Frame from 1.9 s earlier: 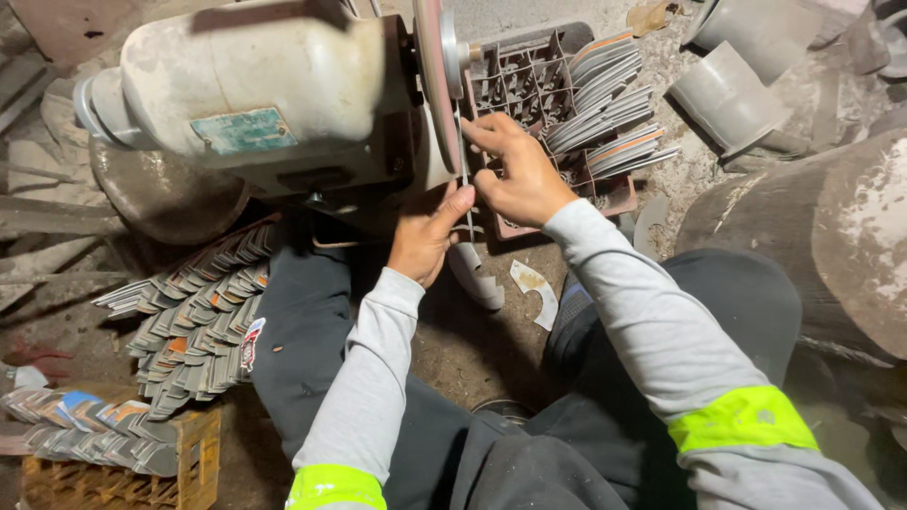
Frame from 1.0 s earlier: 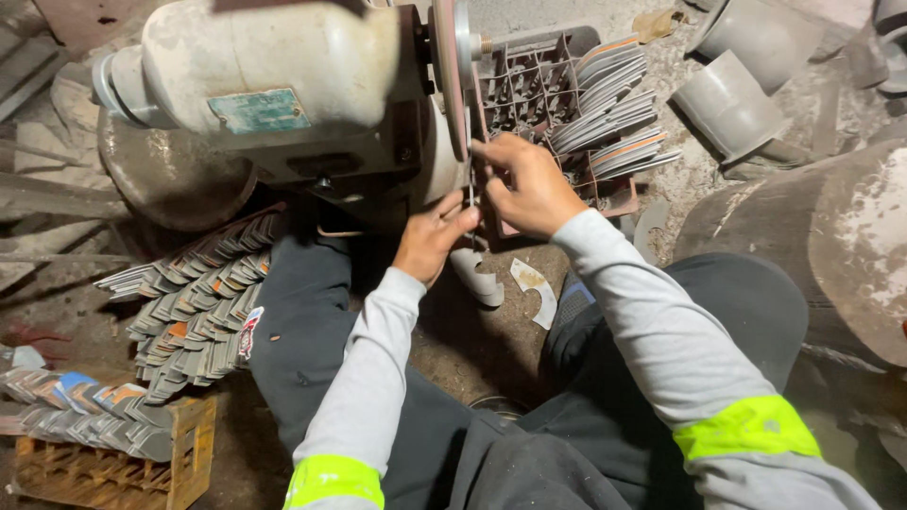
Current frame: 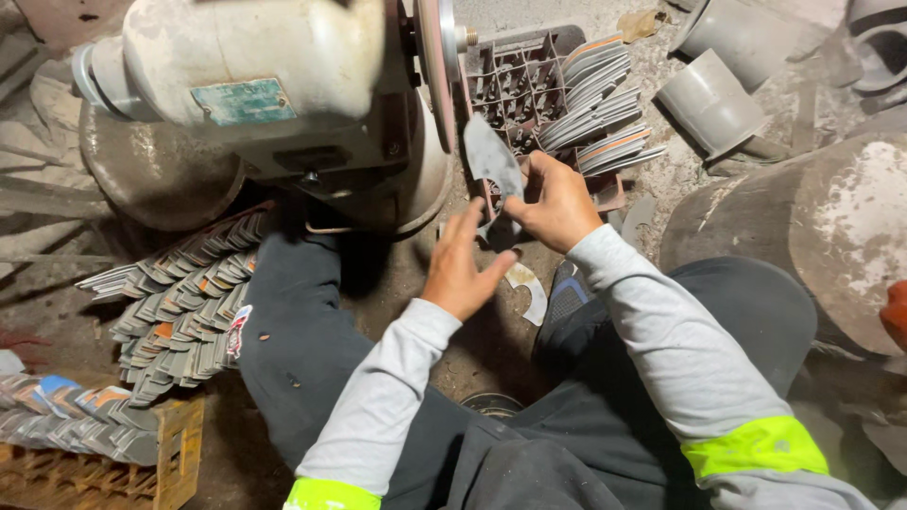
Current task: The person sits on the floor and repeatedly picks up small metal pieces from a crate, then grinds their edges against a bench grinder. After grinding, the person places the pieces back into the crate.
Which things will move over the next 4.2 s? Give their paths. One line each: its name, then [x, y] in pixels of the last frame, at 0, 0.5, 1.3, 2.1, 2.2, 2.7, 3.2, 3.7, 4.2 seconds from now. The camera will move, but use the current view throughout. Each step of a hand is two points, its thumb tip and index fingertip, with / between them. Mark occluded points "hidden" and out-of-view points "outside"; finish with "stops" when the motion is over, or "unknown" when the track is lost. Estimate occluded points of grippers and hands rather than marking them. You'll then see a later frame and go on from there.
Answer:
curved gray metal plate with dark spots: [496, 173] [464, 154] [519, 216] [468, 147] [464, 141] [475, 238] [500, 204] [472, 156] [468, 192]
left hand: [504, 252]/[475, 198] [480, 208]/[482, 182] [499, 294]/[490, 247] [482, 206]/[473, 181] [476, 197]/[465, 170] [462, 287]/[468, 255] [468, 270]/[477, 227] [489, 216]/[487, 190] [483, 253]/[484, 221]
right hand: [511, 198]/[524, 185] [484, 146]/[469, 106] [524, 219]/[521, 198] [495, 150]/[475, 116] [494, 141]/[472, 104] [522, 243]/[487, 214] [511, 214]/[504, 192] [498, 157]/[480, 123] [500, 197]/[475, 154]

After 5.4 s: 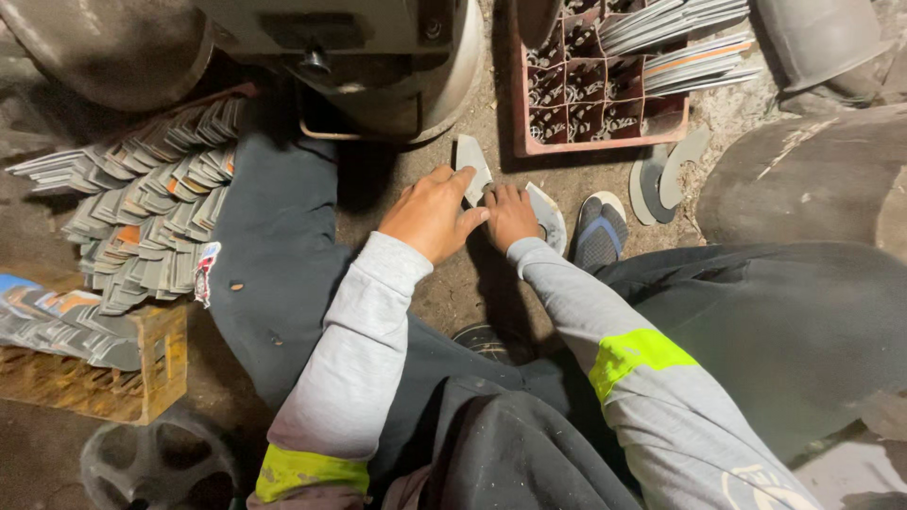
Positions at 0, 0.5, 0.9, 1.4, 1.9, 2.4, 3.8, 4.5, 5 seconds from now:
curved gray metal plate: [472, 167] [549, 278] [770, 147] [727, 97] [738, 181] [712, 92] [734, 263] [835, 167] [775, 118]
left hand: [481, 217]/[471, 173] [494, 226]/[493, 176] [544, 182]/[545, 146] [535, 162]/[532, 131] [533, 194]/[520, 141] [531, 143]/[534, 128] [562, 244]/[542, 199] [568, 200]/[553, 129] [535, 127]/[540, 91]
right hand: [485, 215]/[488, 197] [572, 168]/[549, 126] [568, 68]/outside [563, 76]/[537, 4] [566, 117]/[554, 56] [557, 64]/outside [583, 202]/[546, 127] [586, 92]/[570, 40] [564, 71]/outside

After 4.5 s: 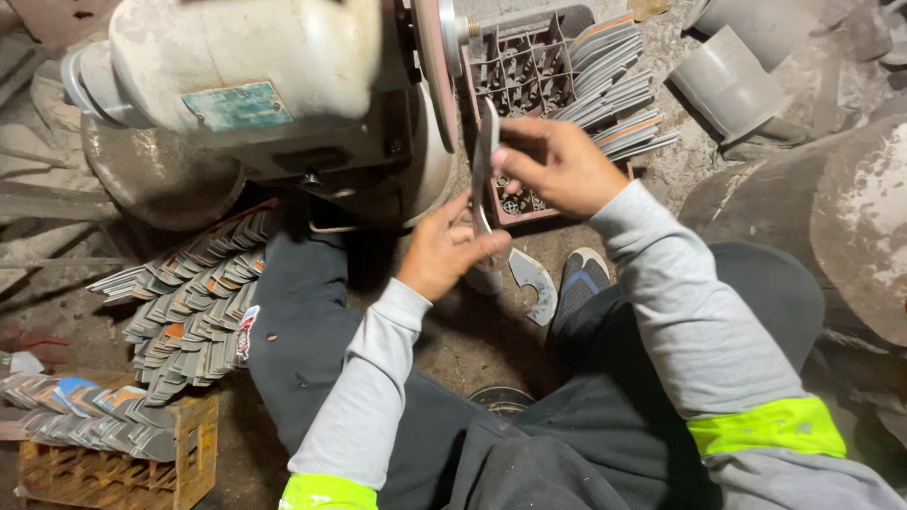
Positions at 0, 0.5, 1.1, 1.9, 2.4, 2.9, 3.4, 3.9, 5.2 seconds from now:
curved gray metal plate: [485, 167] [458, 157] [467, 168] [451, 213] [465, 170] [455, 170] [471, 214] [477, 146] [485, 218]
left hand: [502, 239]/[490, 191] [463, 189]/[473, 166] [485, 228]/[488, 188] [437, 263]/[416, 199] [481, 230]/[488, 196] [466, 225]/[479, 199] [460, 258]/[432, 197] [487, 211]/[487, 184] [443, 243]/[428, 219]
right hand: [497, 163]/[483, 131] [486, 151]/[456, 102] [496, 175]/[470, 140] [527, 228]/[494, 206] [495, 182]/[468, 141] [484, 182]/[456, 142] [508, 237]/[504, 227] [494, 165]/[483, 127] [524, 242]/[521, 220]

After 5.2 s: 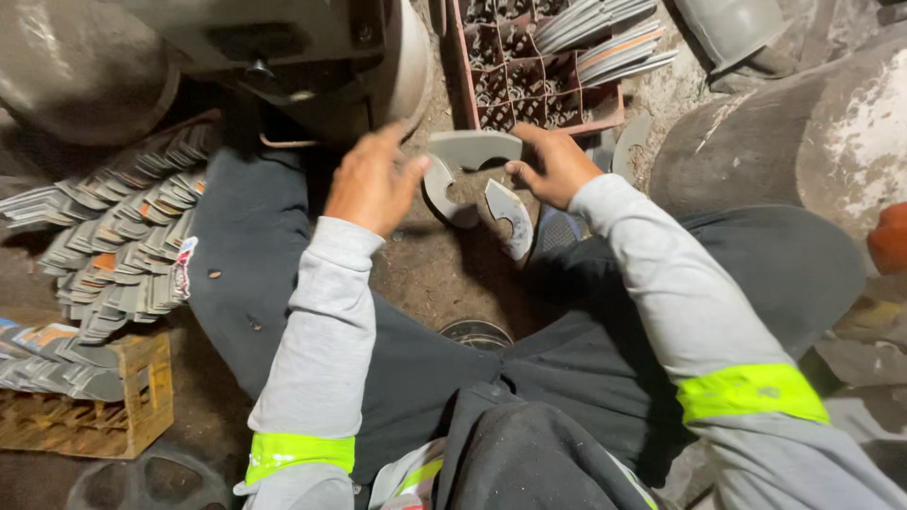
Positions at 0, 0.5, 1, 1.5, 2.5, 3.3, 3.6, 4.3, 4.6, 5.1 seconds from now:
curved gray metal plate: [472, 144] [510, 212] [506, 211] [457, 174] [493, 248] hidden hidden hidden hidden hidden
curved gray metal plate: [442, 195] [442, 195] [442, 195] [442, 195] [442, 195] [442, 195] [442, 195] [442, 195] [442, 195] [423, 169]
left hand: [429, 168]/[410, 139] [449, 197]/[433, 156] [459, 200]/[445, 163] [447, 149]/[448, 141] [484, 163]/[505, 162] [467, 197]/[449, 164] [464, 198]/[450, 164] [470, 212]/[459, 181] [468, 206]/[456, 176] [435, 188]/[420, 163]
right hand: [514, 172]/[512, 148] [517, 237]/[535, 214] [508, 230]/[530, 215] [480, 208]/[480, 176] [533, 237]/[503, 227] outside [579, 1]/outside [620, 101]/[609, 92] [612, 96]/[613, 89] [450, 199]/[450, 188]

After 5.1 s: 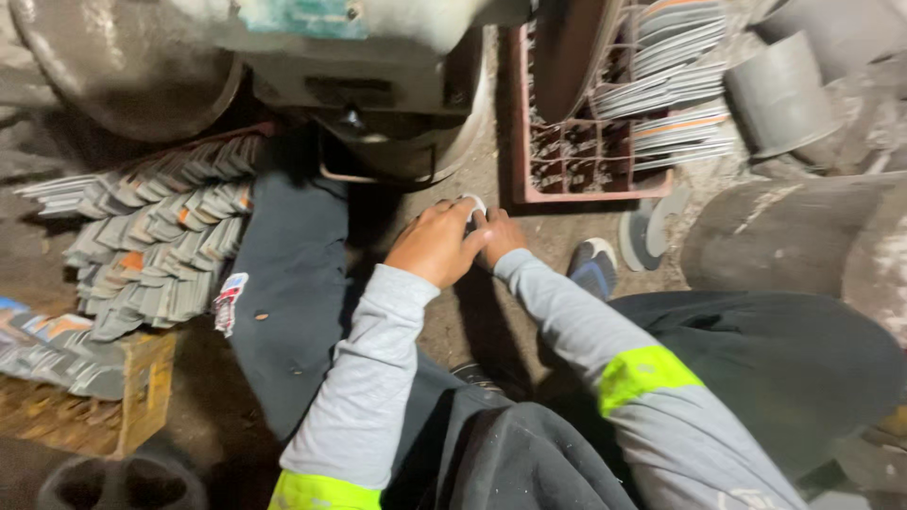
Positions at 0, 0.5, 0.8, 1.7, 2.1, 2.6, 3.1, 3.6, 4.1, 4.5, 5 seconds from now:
curved gray metal plate: [475, 211] [481, 211] [532, 187] [600, 130] [613, 163] [597, 144] [601, 208] [600, 102] [631, 199] [601, 100] [603, 175]
left hand: [488, 237]/[474, 205] [489, 234]/[475, 206] [514, 250]/[489, 189] [550, 206]/[558, 173] [540, 238]/[536, 185] [544, 233]/[555, 205] [513, 257]/[517, 206] [558, 161]/[555, 146] [527, 249]/[533, 192] [557, 160]/[556, 148] [561, 243]/[561, 223]
right hand: [481, 229]/[482, 217] [479, 233]/[490, 221] [523, 202]/[533, 170] [589, 147]/[573, 70] [603, 179]/[594, 117] [590, 162]/[571, 99] [599, 203]/[584, 152] [592, 96]/[580, 20] [616, 203]/[589, 153] [587, 100]/[577, 34] [587, 182]/[567, 114]

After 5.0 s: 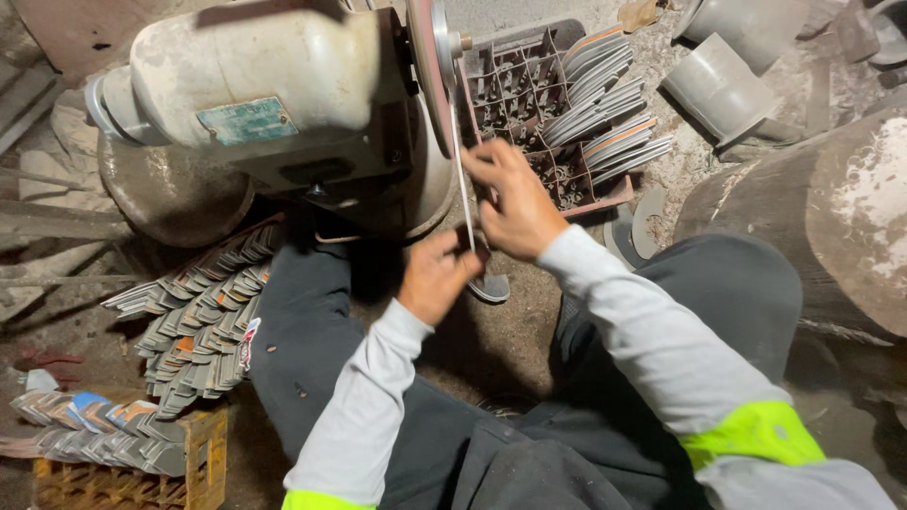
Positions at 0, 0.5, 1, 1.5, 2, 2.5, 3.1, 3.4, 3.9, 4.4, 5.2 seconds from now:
curved gray metal plate: [463, 191] [470, 152] [460, 170] [476, 158] [465, 192] [490, 186] [457, 140] [477, 199] [500, 218] [458, 155] [462, 171]
left hand: [485, 255]/[488, 241] [482, 217]/[483, 190] [474, 239]/[482, 221] [484, 239]/[478, 205] [483, 261]/[480, 230] [490, 267]/[474, 224] [467, 178]/[470, 162] [494, 260]/[487, 232] [508, 271]/[470, 206] [467, 182]/[478, 163] [482, 227]/[484, 190]
right hand: [495, 204]/[464, 159] [494, 172]/[471, 123] [479, 195]/[459, 142] [504, 193]/[476, 150] [495, 216]/[466, 167] [507, 202]/[488, 182] [481, 147]/[460, 99] [502, 232]/[474, 180] [530, 206]/[517, 182] [482, 149]/[455, 98] [490, 180]/[464, 143]

